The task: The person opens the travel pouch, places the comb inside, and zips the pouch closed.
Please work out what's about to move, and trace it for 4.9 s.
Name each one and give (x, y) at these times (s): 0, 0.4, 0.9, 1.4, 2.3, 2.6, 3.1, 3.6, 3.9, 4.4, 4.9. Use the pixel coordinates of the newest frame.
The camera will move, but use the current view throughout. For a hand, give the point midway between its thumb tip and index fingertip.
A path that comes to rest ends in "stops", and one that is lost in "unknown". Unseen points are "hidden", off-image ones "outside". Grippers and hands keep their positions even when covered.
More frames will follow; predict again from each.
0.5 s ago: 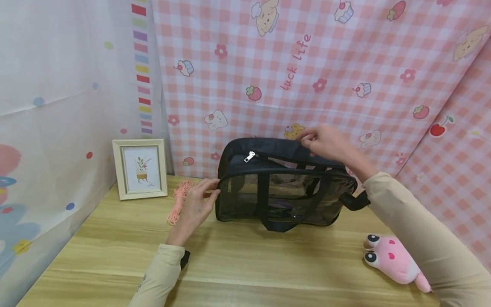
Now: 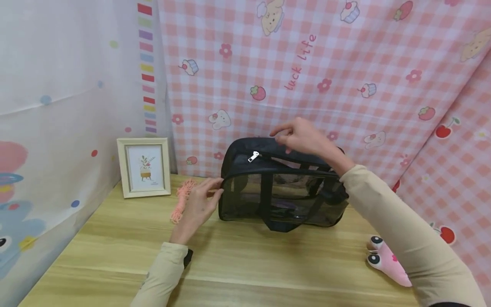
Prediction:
right hand: (270, 137) (249, 152) (248, 158) (252, 160) (261, 152) (264, 152) (269, 150) (274, 149) (279, 148) (289, 150) (293, 150)

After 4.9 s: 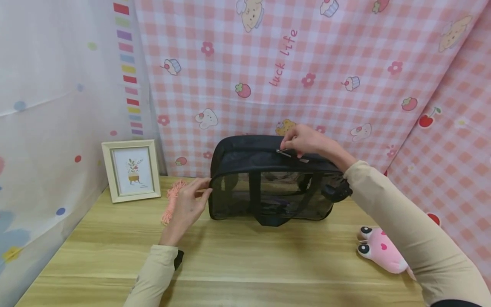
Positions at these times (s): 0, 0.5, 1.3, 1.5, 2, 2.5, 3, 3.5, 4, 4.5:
right hand: (279, 146) (285, 147) (292, 148) (294, 148) (309, 150) (319, 151) (328, 157) (334, 159) (338, 162) (340, 162)

